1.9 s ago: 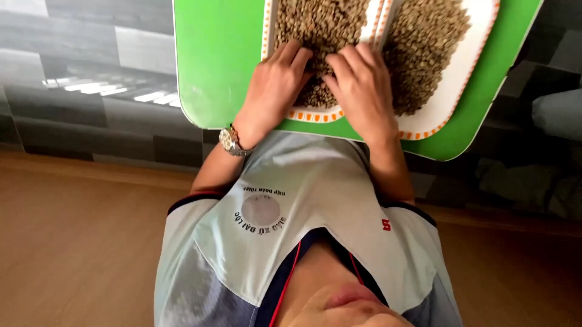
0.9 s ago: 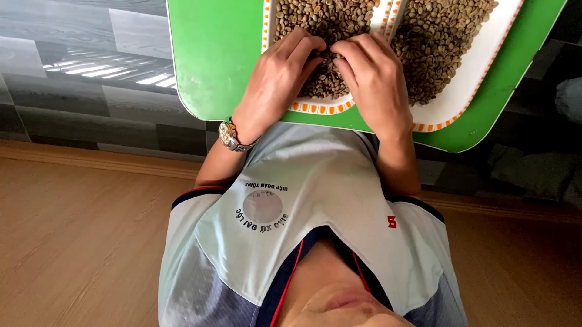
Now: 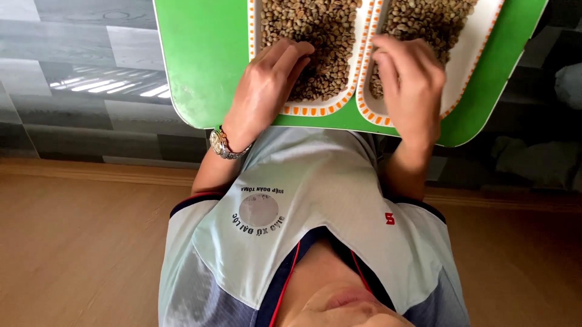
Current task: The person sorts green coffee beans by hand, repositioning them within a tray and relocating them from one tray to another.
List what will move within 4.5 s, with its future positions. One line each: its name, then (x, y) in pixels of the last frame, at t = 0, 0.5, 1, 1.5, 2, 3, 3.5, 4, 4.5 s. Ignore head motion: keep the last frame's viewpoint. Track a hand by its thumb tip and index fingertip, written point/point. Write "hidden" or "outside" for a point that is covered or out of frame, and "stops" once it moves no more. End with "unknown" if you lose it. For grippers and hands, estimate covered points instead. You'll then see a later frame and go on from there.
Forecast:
green coffee bean: (373, 47) (413, 53) hidden hidden hidden hidden hidden hidden hidden
left hand: (306, 61)/(309, 49) (375, 80)/(394, 53) (344, 63)/(350, 47) (285, 52)/(285, 39) (284, 61)/(283, 46) (288, 63)/(286, 49) (291, 64)/(290, 49) (293, 65)/(292, 49) (304, 61)/(304, 46)
right hand: (377, 54)/(376, 37) (416, 57)/(421, 42) (405, 58)/(417, 35) (404, 33)/(406, 25) (396, 27)/(395, 23) (423, 10)/(425, 2) (407, 19)/(410, 9) unknown

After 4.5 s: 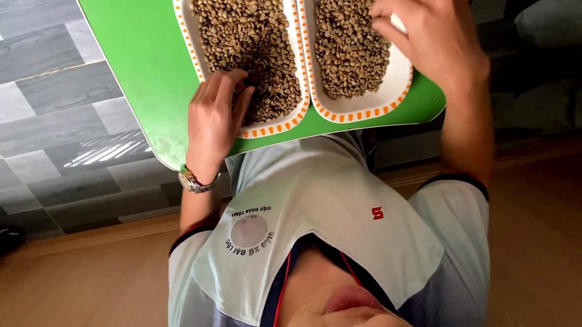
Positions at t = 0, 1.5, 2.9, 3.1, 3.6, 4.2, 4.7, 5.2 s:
left hand: (250, 88)/(244, 76) (331, 13)/outside (233, 7)/outside unknown
right hand: (377, 32)/(380, 19) (394, 46)/(397, 48) (379, 18)/(380, 23) (360, 17)/(364, 25) (349, 36)/(353, 33) (330, 49)/(328, 50) (346, 29)/(351, 34) (398, 15)/(404, 1)

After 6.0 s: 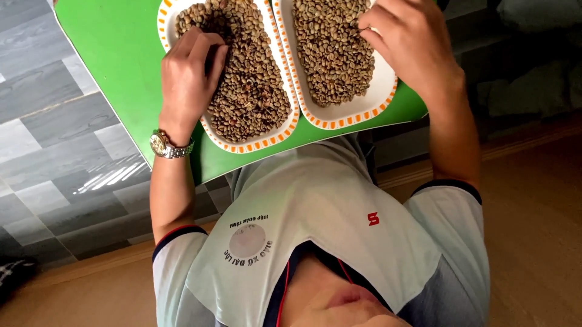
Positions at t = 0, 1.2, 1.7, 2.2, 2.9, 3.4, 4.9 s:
left hand: (222, 46)/(217, 44) (228, 49)/(223, 47) (228, 49)/(223, 47) (227, 48)/(223, 47) (234, 64)/(228, 63) (253, 91)/(245, 77) (253, 69)/(236, 64)
right hand: (361, 27)/(364, 27) (354, 53)/(354, 49) (338, 59)/(339, 58) (352, 62)/(357, 44) (319, 46)/(312, 30) (270, 77)/(260, 74) (329, 44)/(322, 41)

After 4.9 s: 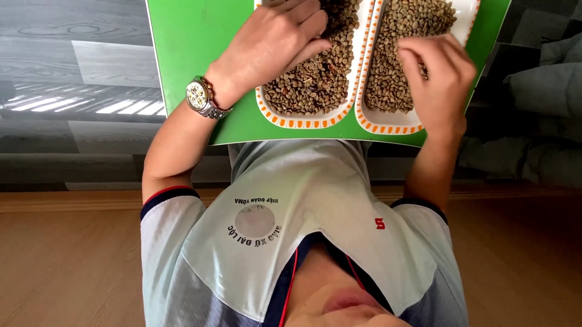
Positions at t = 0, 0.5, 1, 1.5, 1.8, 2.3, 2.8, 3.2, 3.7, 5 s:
left hand: (330, 41)/(313, 28) (323, 44)/(312, 35) (307, 35)/(302, 32) (311, 38)/(301, 33) (312, 38)/(302, 33) (310, 47)/(302, 31) (328, 35)/(322, 27) (329, 38)/(325, 32) (321, 39)/(327, 35) (332, 25)/(348, 17)
right hand: (401, 46)/(400, 41) (341, 45)/(348, 37) (328, 42)/(324, 36) (327, 43)/(322, 42) (330, 46)/(320, 41) (355, 42)/(352, 44) (344, 40)/(349, 34) (334, 44)/(343, 38) (348, 41)/(355, 37) (412, 55)/(419, 53)

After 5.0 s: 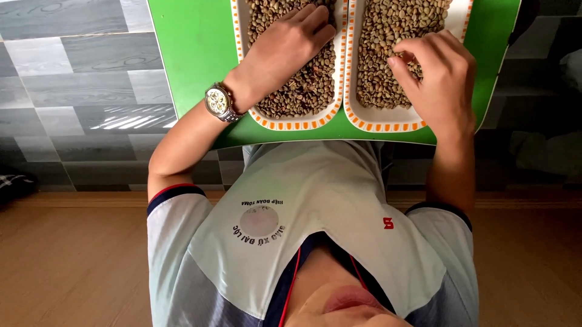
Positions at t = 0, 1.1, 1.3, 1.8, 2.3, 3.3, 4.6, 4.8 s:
left hand: (314, 35)/(327, 26) (286, 66)/(285, 61) (271, 89)/(269, 82) (266, 100)/(262, 96) (266, 93)/(266, 86) (289, 86)/(286, 80) (280, 81)/(273, 78) (279, 82)/(274, 78)
right hand: (396, 53)/(401, 51) (352, 56)/(352, 51) (337, 40)/(337, 38) (333, 29)/(335, 22) (330, 32)/(333, 20) (307, 84)/(310, 76) (282, 37)/(273, 28) (279, 33)/(276, 31)

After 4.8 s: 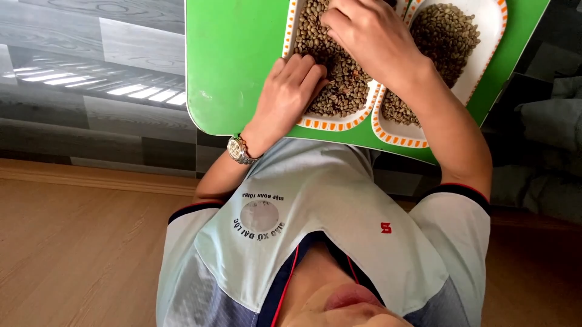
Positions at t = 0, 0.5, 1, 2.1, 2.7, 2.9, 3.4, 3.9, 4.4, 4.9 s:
left hand: (325, 77)/(321, 72) (326, 78)/(322, 72) (318, 59)/(319, 36) (320, 50)/(319, 45) (318, 54)/(319, 46) (319, 55)/(322, 45) (348, 74)/(353, 68) (372, 91)/(393, 77) (304, 54)/(307, 40) (306, 51)/(306, 46)
right hand: (332, 26)/(331, 23) (331, 23)/(330, 24) (336, 25)/(332, 23) (371, 64)/(370, 57) (358, 56)/(358, 56) (357, 54)/(360, 55) (384, 63)/(392, 66) (434, 91)/(440, 84) (375, 41)/(378, 44) (353, 51)/(359, 52)

